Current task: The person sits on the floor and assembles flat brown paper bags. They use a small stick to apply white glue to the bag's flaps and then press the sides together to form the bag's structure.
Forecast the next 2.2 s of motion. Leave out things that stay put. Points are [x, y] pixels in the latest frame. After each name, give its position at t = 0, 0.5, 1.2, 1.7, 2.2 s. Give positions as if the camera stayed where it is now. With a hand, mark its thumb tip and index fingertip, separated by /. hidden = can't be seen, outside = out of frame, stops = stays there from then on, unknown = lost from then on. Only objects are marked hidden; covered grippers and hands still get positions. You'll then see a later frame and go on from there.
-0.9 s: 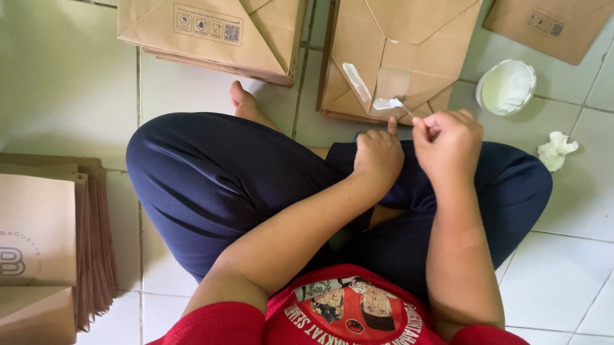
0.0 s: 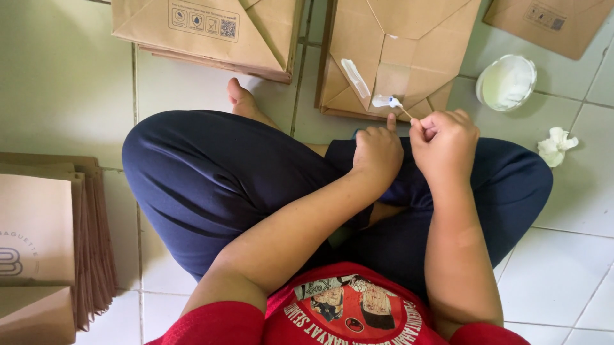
small wooden glue stick: [405, 111] [415, 103] [450, 108] [435, 104] [442, 97]
left hand: [388, 146]/[387, 119] [387, 142]/[389, 114] [379, 142]/[388, 115] [375, 145]/[383, 119] [373, 142]/[384, 115]
right hand: [416, 121]/[423, 129] [435, 112]/[439, 123] [480, 108]/[476, 113] [456, 109]/[456, 114] [464, 100]/[462, 107]

